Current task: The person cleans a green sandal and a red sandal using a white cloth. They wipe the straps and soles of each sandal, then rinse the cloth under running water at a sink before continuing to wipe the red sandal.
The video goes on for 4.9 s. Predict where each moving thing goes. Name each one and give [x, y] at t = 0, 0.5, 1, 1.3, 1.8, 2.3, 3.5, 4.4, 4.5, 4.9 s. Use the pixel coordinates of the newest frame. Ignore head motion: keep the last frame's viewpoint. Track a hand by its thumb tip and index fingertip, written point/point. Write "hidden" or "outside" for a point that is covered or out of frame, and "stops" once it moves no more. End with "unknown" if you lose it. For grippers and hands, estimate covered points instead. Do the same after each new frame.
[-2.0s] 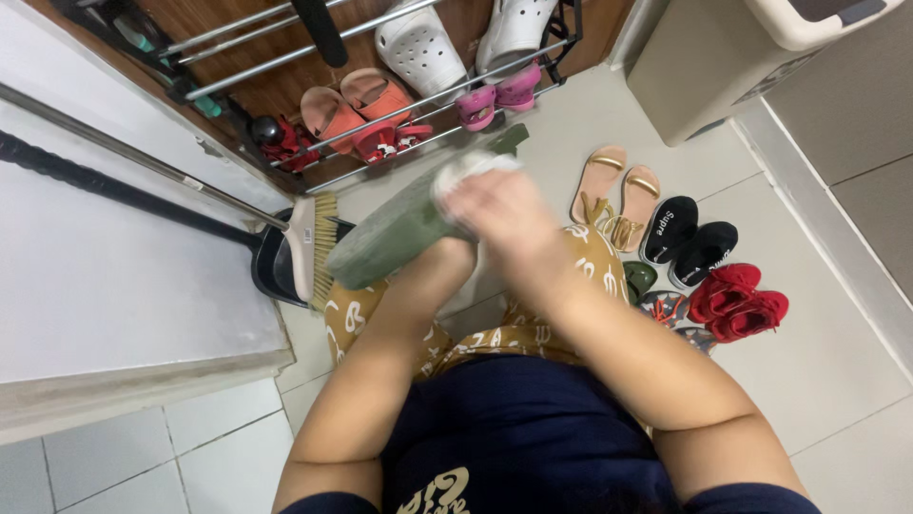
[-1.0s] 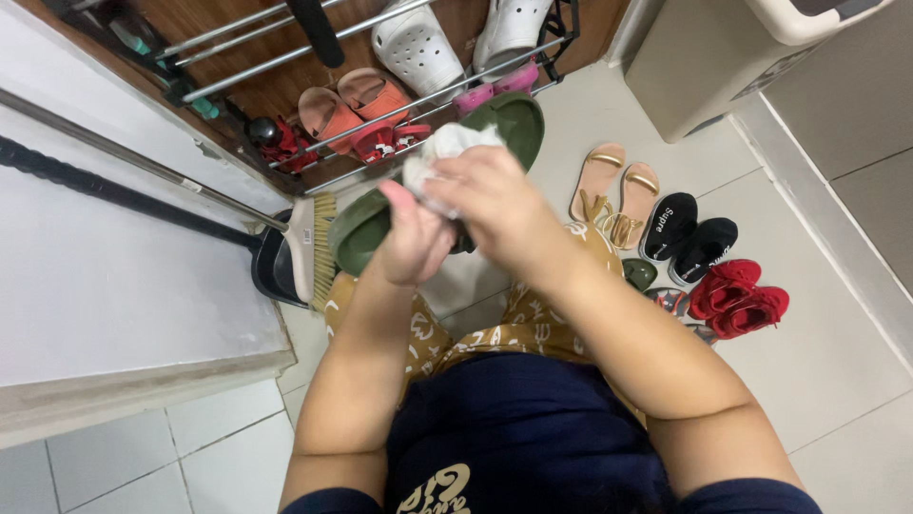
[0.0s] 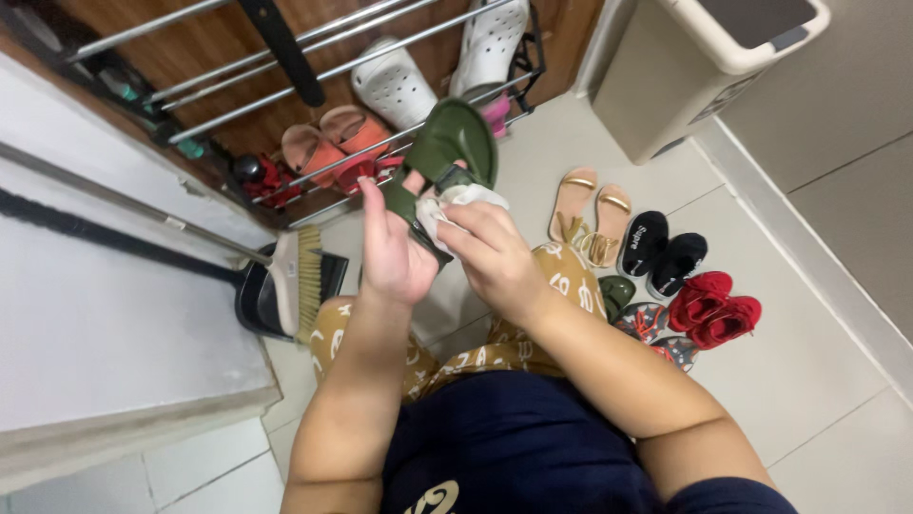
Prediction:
green two-strap sandal: [435, 171] [388, 161] [397, 168] [390, 162] [406, 168] [409, 183] [405, 177] [406, 194] [402, 194] [400, 181]
white cloth: [454, 208] [455, 201] [454, 204] [441, 217] [433, 218] [458, 164] [436, 208] [451, 173] [444, 176] [450, 208]
left hand: [361, 180]/[436, 150] [307, 181]/[376, 126] [305, 188]/[388, 127] [292, 194]/[380, 124] [334, 215]/[406, 145] [358, 211]/[412, 148] [329, 200]/[413, 147] [329, 203]/[371, 157] [327, 202]/[368, 155] [328, 197]/[368, 148]
right hand: [455, 244]/[441, 224] [465, 236]/[446, 217] [473, 238]/[454, 217] [454, 244]/[438, 227] [450, 253]/[428, 230] [488, 204]/[462, 184] [455, 264]/[423, 245] [451, 220]/[442, 206] [447, 226]/[444, 211] [461, 252]/[457, 240]

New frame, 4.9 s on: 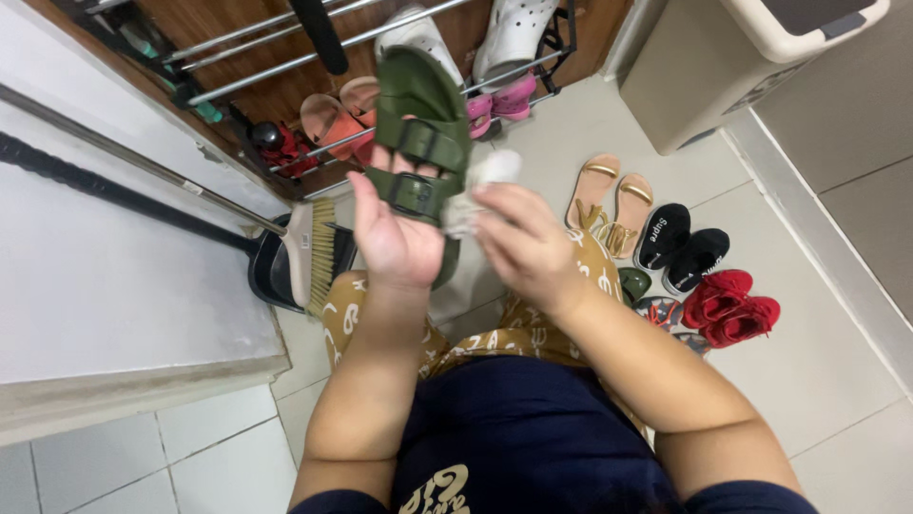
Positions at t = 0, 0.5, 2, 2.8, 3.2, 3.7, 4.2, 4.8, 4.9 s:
green two-strap sandal: [424, 157] [434, 148] [424, 155] [408, 145] [385, 110] [452, 139] [451, 151] [456, 158] [453, 158]
white cloth: [474, 188] [472, 170] [458, 153] [444, 231] [462, 228] [473, 188] [475, 206] [487, 192] [482, 194]
left hand: [349, 170]/[392, 121] [372, 169]/[410, 125] [461, 190]/[447, 148] [366, 159]/[384, 137] [367, 157]/[368, 130] [429, 179]/[436, 149] [428, 181]/[443, 164] [422, 186]/[456, 175] [417, 183]/[450, 174]
right hand: [482, 235]/[479, 221] [472, 210]/[460, 194] [475, 200]/[462, 162] [478, 249]/[452, 235] [479, 265]/[450, 241] [492, 216]/[472, 198] [491, 218]/[484, 198] [504, 205]/[490, 178] [504, 208]/[490, 179]

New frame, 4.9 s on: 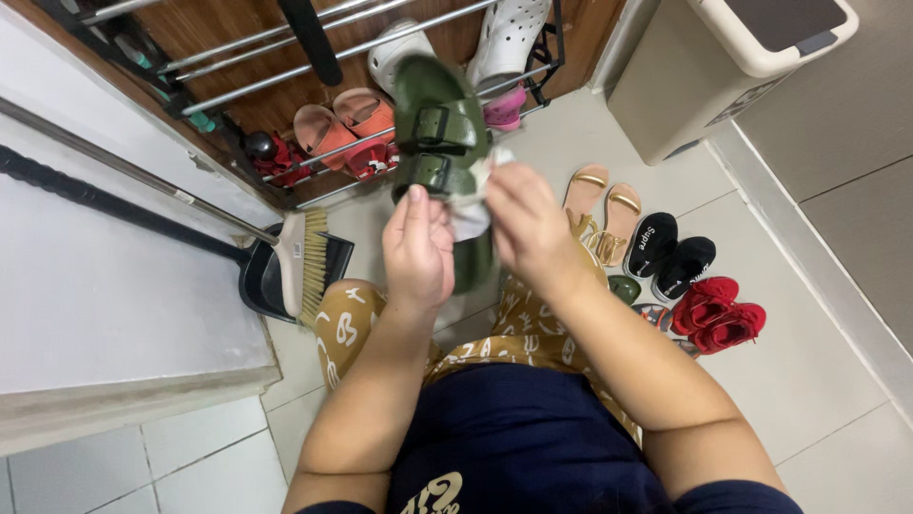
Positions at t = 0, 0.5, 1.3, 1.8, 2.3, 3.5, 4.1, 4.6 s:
green two-strap sandal: [445, 164] [408, 150] [451, 208] [425, 173] [425, 184] [438, 185] [445, 172] [444, 153]
white cloth: [474, 200] [482, 172] [507, 143] [547, 131] [494, 144] [536, 106] [543, 116] [550, 140]
left hand: [410, 189]/[442, 180] [406, 196]/[427, 172] [426, 203]/[426, 185] [414, 211]/[400, 191] [423, 220]/[412, 205] [422, 224]/[413, 204] [389, 216]/[396, 208] [358, 197]/[386, 176]
right hand: [495, 213]/[482, 185] [485, 212]/[494, 183] [526, 180]/[511, 157] [577, 120]/[588, 109] [513, 151]/[514, 123] [536, 141]/[536, 113] [555, 142]/[563, 122] [560, 152]/[564, 131]

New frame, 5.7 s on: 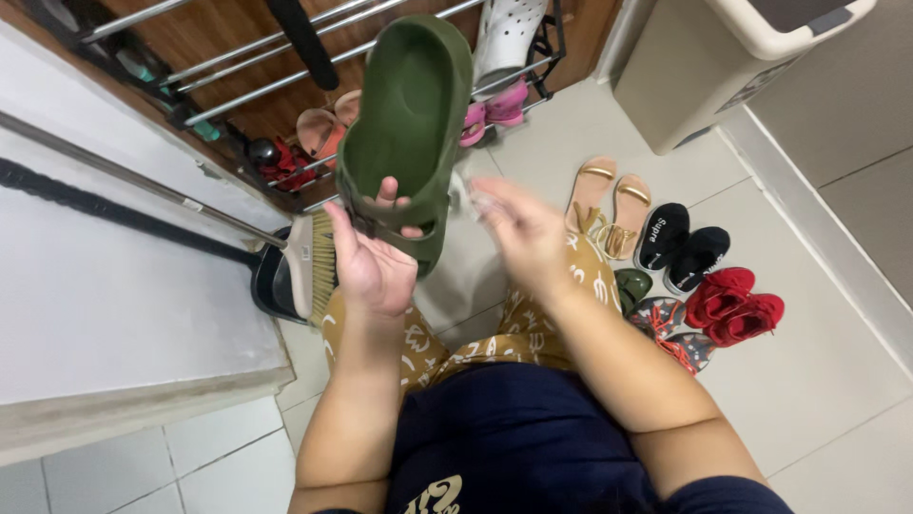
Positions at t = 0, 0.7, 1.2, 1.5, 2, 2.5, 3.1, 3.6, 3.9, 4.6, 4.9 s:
green two-strap sandal: [404, 150] [435, 176] [450, 178] [442, 198] [426, 198] [421, 195] [448, 207] [430, 205] [436, 199] [449, 190] [448, 196]
white cloth: [471, 197] [473, 73] [496, 140] [522, 92] [491, 145] [498, 161] [501, 178] [507, 171] [497, 181] [478, 220] [483, 215]
left hand: [328, 210]/[362, 183] [388, 215]/[400, 210] [393, 215]/[407, 192] [389, 212]/[396, 200] [399, 214]/[404, 205] [386, 217]/[395, 213] [405, 214]/[418, 213] [393, 217]/[403, 214] [399, 217]/[409, 212] [375, 199]/[400, 197] [399, 226]/[422, 205]
right hand: [483, 208]/[483, 181] [497, 112]/[481, 93] [507, 167]/[493, 150] [519, 134]/[513, 112] [504, 178]/[483, 153] [489, 204]/[469, 186] [484, 215]/[470, 200] [499, 213]/[480, 199] [502, 223]/[483, 212] [482, 217]/[466, 202] [490, 212]/[473, 195]

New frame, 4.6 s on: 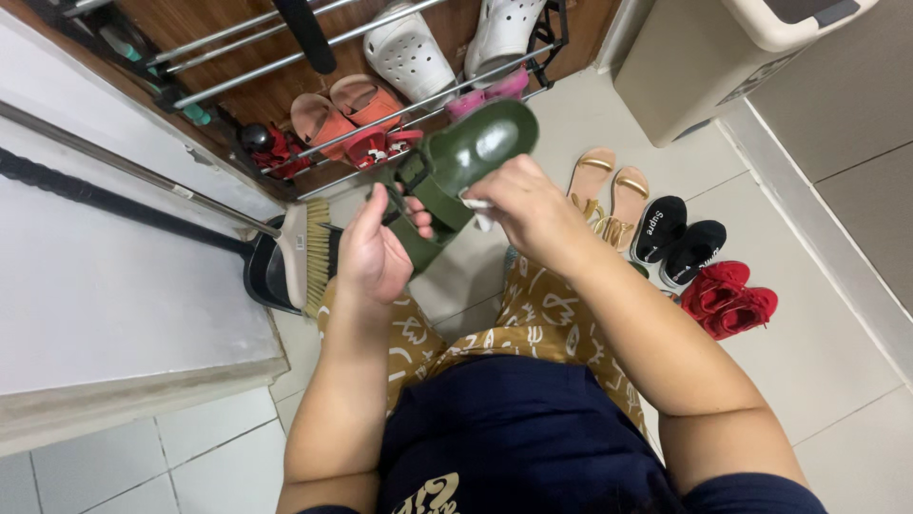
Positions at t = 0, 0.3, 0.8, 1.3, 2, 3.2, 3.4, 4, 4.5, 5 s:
green two-strap sandal: [449, 178] [449, 185] [430, 170] [430, 177] [411, 170] [428, 172] [449, 159] [463, 163] [440, 231] [398, 180]
white cloth: [479, 210] [485, 205] [472, 161] [464, 162] [476, 223] [549, 167] [485, 220] [463, 207] [508, 137] [478, 204]
left hand: [373, 187]/[399, 186] [398, 216]/[422, 194] [409, 204]/[401, 175] [434, 224]/[406, 192] [426, 225]/[402, 196] [415, 225]/[393, 193] [420, 205]/[403, 181] [429, 261]/[406, 223] [414, 239]/[413, 220] [367, 191]/[356, 167]
right hand: [484, 206]/[468, 191] [492, 202]/[476, 184] [493, 185]/[481, 158] [474, 188]/[465, 160] [488, 214]/[470, 191] [555, 169]/[550, 148] [491, 227]/[478, 216] [481, 223]/[462, 207] [518, 154]/[509, 130] [485, 222]/[468, 205]

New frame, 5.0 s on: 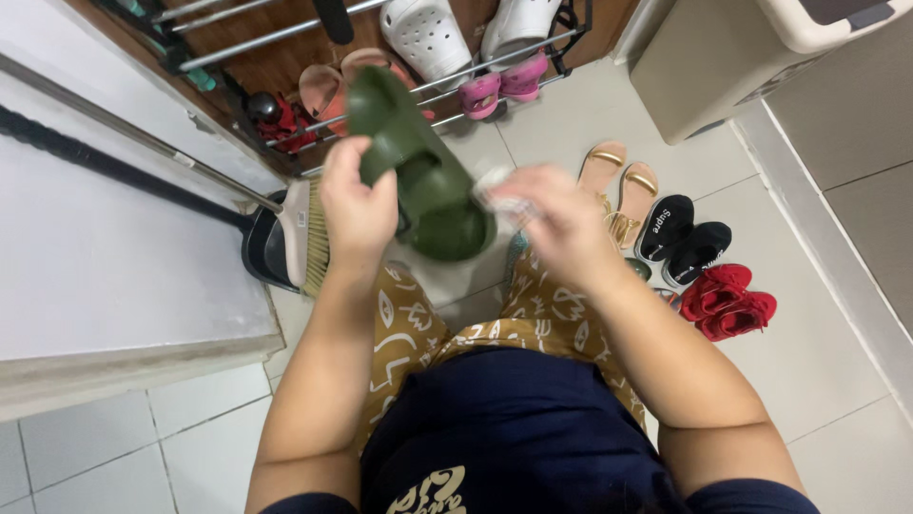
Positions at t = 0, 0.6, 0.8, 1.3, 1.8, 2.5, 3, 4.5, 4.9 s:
green two-strap sandal: [417, 164] [413, 176] [426, 171] [406, 183] [421, 192] [481, 152] [456, 194] [458, 177] [467, 168]
white cloth: [502, 194] [498, 161] [509, 182] [501, 197] [518, 180] [521, 217] [550, 159] [469, 210] [468, 184]
left hand: [383, 173]/[374, 147] [446, 171]/[427, 168] [453, 175]/[426, 176] [434, 162]/[420, 162] [448, 176]/[433, 176] [455, 208]/[436, 192] [457, 213]/[458, 128] [474, 197]/[438, 128] [507, 217]/[443, 126]
right hand: [507, 214]/[492, 195] [485, 251]/[473, 220] [489, 256]/[477, 228] [499, 252]/[479, 225] [502, 243]/[481, 226] [519, 212]/[509, 208] [555, 179]/[542, 166] [483, 241]/[460, 221] [500, 205]/[487, 177]

